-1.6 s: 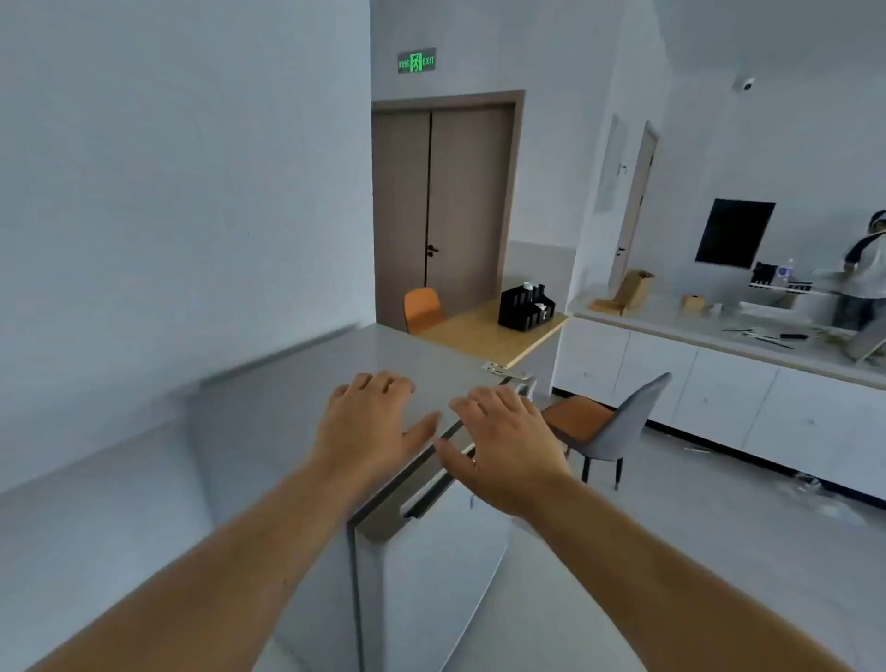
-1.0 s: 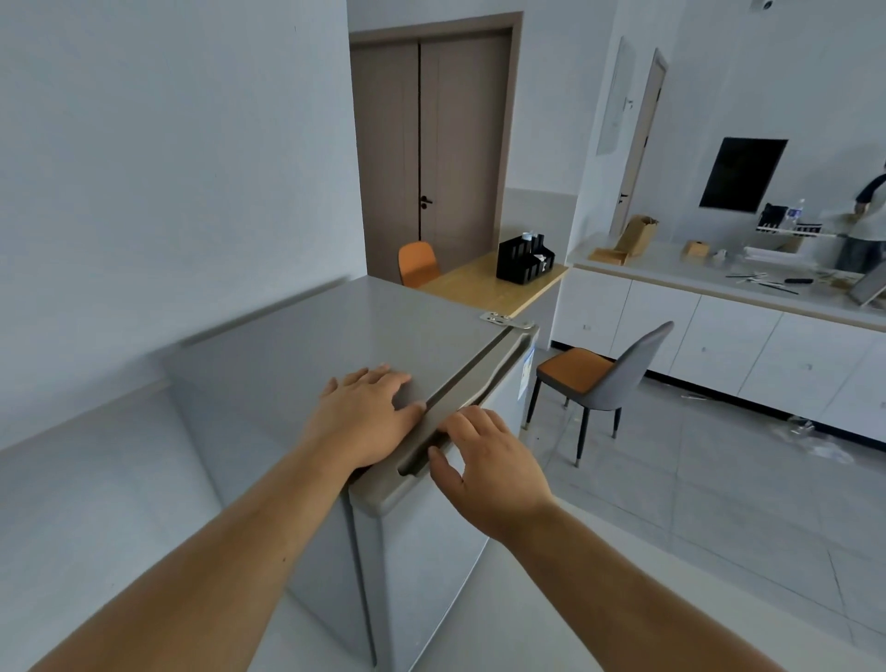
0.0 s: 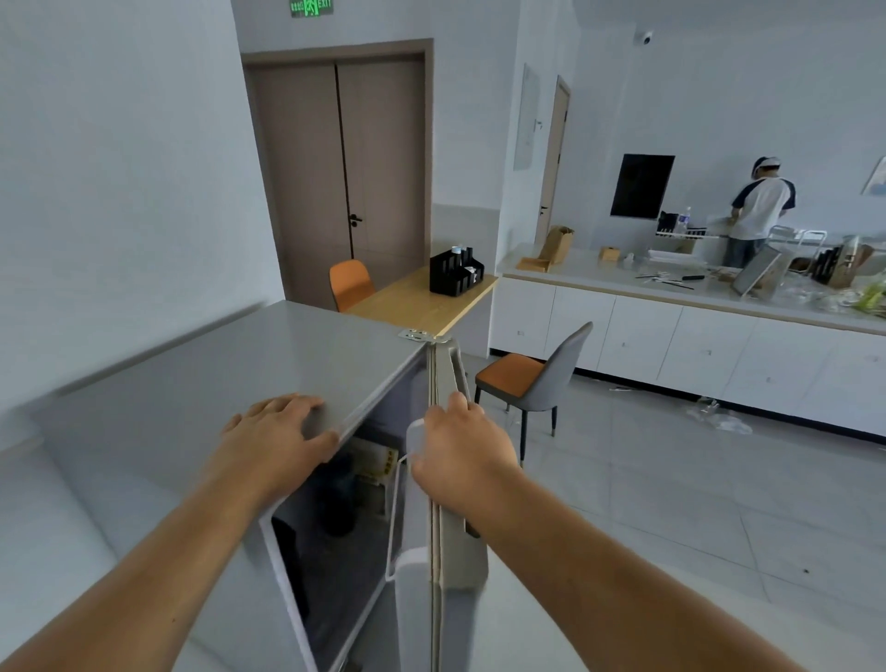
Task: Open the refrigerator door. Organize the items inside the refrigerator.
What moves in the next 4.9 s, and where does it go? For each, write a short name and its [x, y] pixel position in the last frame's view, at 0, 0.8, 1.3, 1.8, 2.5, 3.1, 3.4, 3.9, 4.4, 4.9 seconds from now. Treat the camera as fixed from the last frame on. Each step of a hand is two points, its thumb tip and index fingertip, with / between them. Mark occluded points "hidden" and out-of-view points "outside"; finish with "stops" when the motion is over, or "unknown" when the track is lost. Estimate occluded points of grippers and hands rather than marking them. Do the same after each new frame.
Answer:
mini refrigerator door: [443, 533] [547, 501] [551, 484] [551, 447] stops
white and yellow carton: [374, 474] [374, 474] [374, 474] [374, 474] [374, 474] [375, 466] [379, 457] [367, 460] stops
left hand: [334, 427]/[318, 397] [337, 424]/[318, 396] [336, 427]/[314, 402] [376, 513]/[348, 457] [408, 557]/[400, 549] [382, 490]/[385, 486] [381, 470]/[369, 479] [348, 512]/[356, 517] [380, 493]/[374, 488] [353, 521]/[361, 513]
right hand: [429, 449]/[434, 425] [581, 447]/[568, 411] [583, 437]/[579, 383] [513, 506]/[510, 441] [405, 519]/[411, 495] [381, 470]/[386, 454] [393, 454]/[395, 461] [374, 467]/[383, 438] [396, 471]/[398, 476] [373, 465]/[379, 438]

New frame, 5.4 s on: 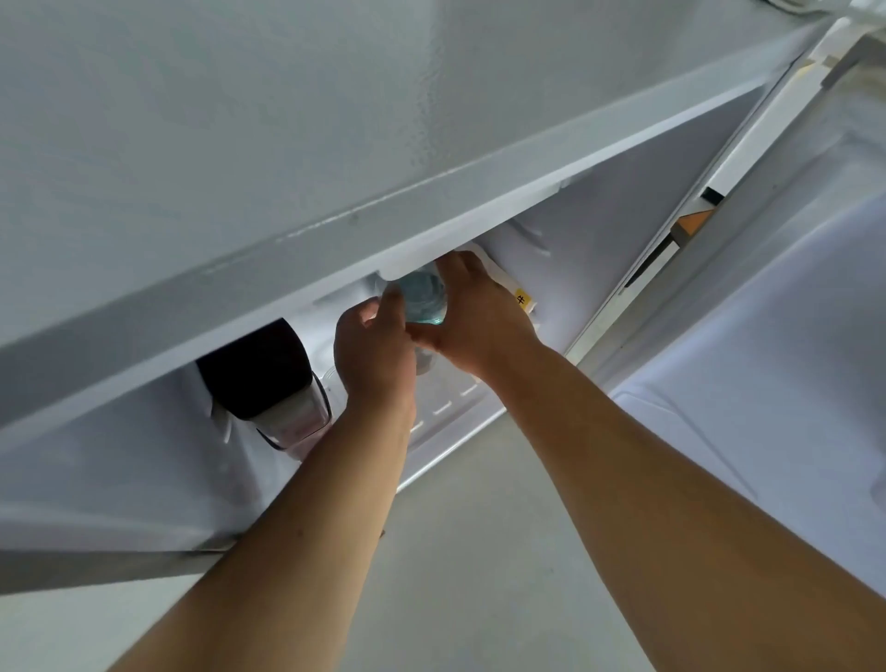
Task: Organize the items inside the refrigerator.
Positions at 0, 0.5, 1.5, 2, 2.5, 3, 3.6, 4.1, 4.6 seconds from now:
bottle with teal lid: [419, 316] [419, 316] [402, 303] [420, 307] stops
clear plastic cup: [418, 298] [449, 407] [406, 412] stops
clear plastic cup: [358, 381] [358, 381] [358, 381] [366, 382] [430, 382] [437, 376] [446, 368] stops
container with dark brown lid: [263, 378] [263, 378] [263, 378] [263, 378] [263, 378] [263, 378] [298, 343] [360, 361] [354, 356]
container with dark brown lid: [298, 436] [298, 436] [298, 436] [298, 436] [298, 436] [298, 436] [298, 436] [298, 436] [291, 405]
left hand: [391, 285]/[396, 301] [431, 398]/[430, 407] [399, 353]/[386, 327] [381, 447]/[379, 420] [401, 400]/[404, 400] [369, 385]/[393, 395] [319, 368]/[371, 383] [374, 387]/[410, 399] [399, 425]/[365, 394]
right hand: [399, 332]/[428, 247] [424, 434]/[459, 363] [408, 321]/[401, 261] [362, 407]/[406, 368] [428, 388]/[441, 335] [408, 353]/[421, 333] [331, 311]/[360, 343] [393, 341]/[397, 357] [374, 416]/[347, 378]

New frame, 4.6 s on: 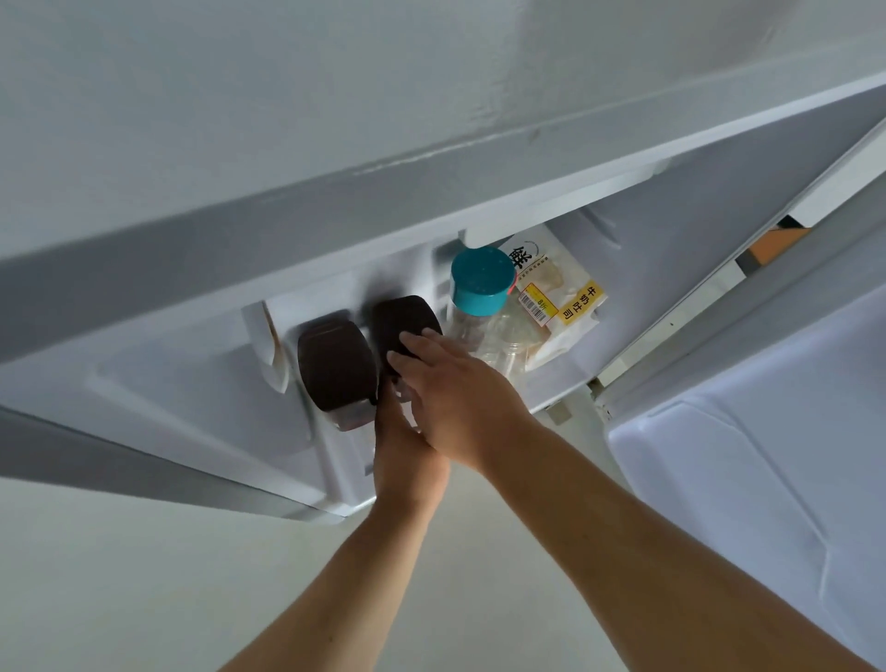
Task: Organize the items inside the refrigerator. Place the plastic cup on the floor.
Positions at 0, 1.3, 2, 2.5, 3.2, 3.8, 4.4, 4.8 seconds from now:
clear plastic cup: [509, 351] [509, 351] [509, 351] [509, 351] [537, 382] [544, 505] hidden hidden
clear plastic cup: [507, 342] [507, 342] [507, 342] [507, 342] [511, 379] [525, 457] outside outside
container with dark brown lid: [406, 330] [428, 317] [429, 334] stops
container with dark brown lid: [339, 370] [367, 357] [375, 365] stops
left hand: [442, 404]/[409, 369] [400, 419]/[369, 404] [471, 405]/[486, 414] [468, 393]/[480, 401] [495, 352]/[479, 371] [517, 410]/[478, 409] outside outside
right hand: [419, 392]/[397, 350] [414, 378]/[407, 357] [536, 370]/[549, 377] [543, 331]/[536, 362] [510, 359]/[513, 374] [530, 414]/[537, 412] outside/[641, 643] outside

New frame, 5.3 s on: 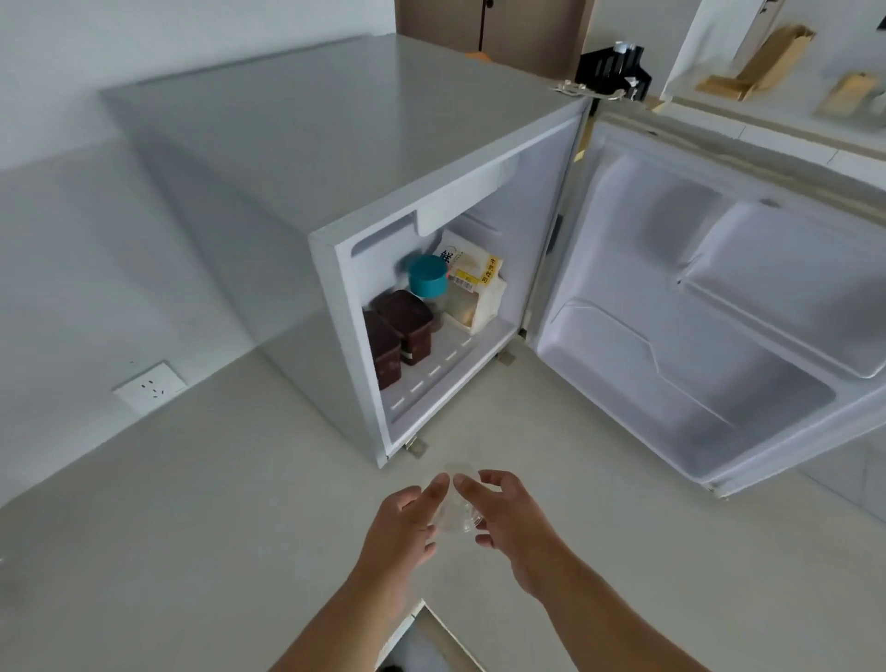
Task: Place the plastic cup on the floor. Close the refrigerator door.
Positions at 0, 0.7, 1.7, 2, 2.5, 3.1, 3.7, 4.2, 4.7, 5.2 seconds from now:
mini refrigerator door: [713, 298] [713, 298] [713, 298] [713, 298] [713, 298] [713, 298] [713, 298] [644, 336] [619, 348] [517, 336]
clear plastic cup: [454, 504] [326, 472] [333, 470] [338, 471] [338, 471] hidden hidden hidden hidden hidden
clear plastic cup: [454, 499] [326, 467] [332, 466] [336, 467] [336, 467] hidden hidden hidden hidden hidden
left hand: [447, 474]/[436, 483] [312, 445]/[315, 471] [322, 454]/[305, 468] [356, 465]/[352, 486] [423, 463]/[424, 479] [572, 311]/[528, 255] [493, 174]/[456, 95] [444, 139]/[459, 124] [446, 155]/[450, 132] [447, 152]/[449, 132]
right hand: [456, 475]/[471, 474] [327, 456]/[348, 477] [342, 446]/[369, 466] [383, 449]/[405, 464] [424, 455]/[437, 467] [561, 298]/[590, 225] [809, 183]/[878, 81] outside outside/[849, 242] [573, 263]/[541, 251]

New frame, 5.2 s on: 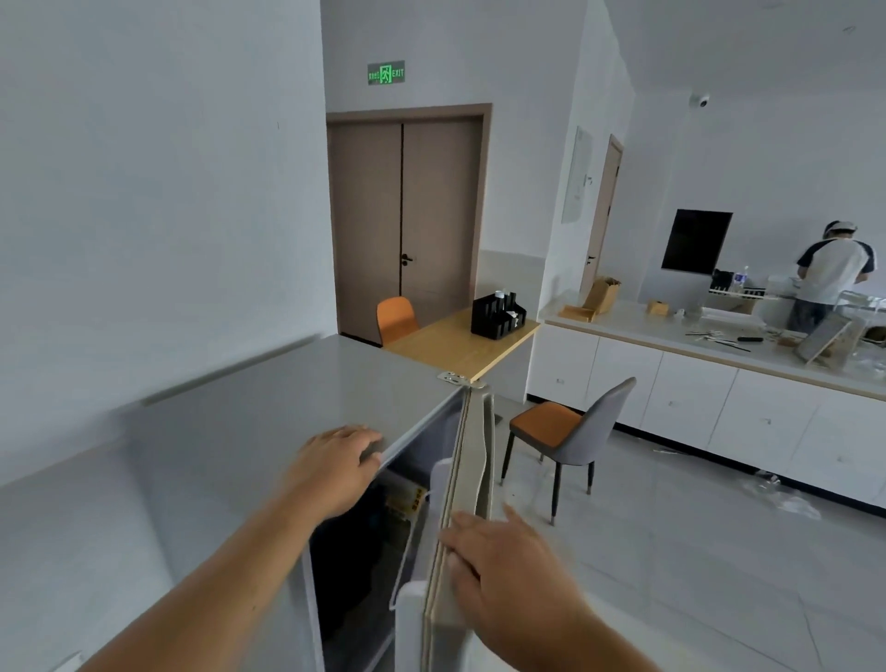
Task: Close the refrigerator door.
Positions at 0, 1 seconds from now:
mini refrigerator door: [450, 554] [399, 580]
right hand: [449, 548]/[435, 530] [357, 512]/[364, 513]

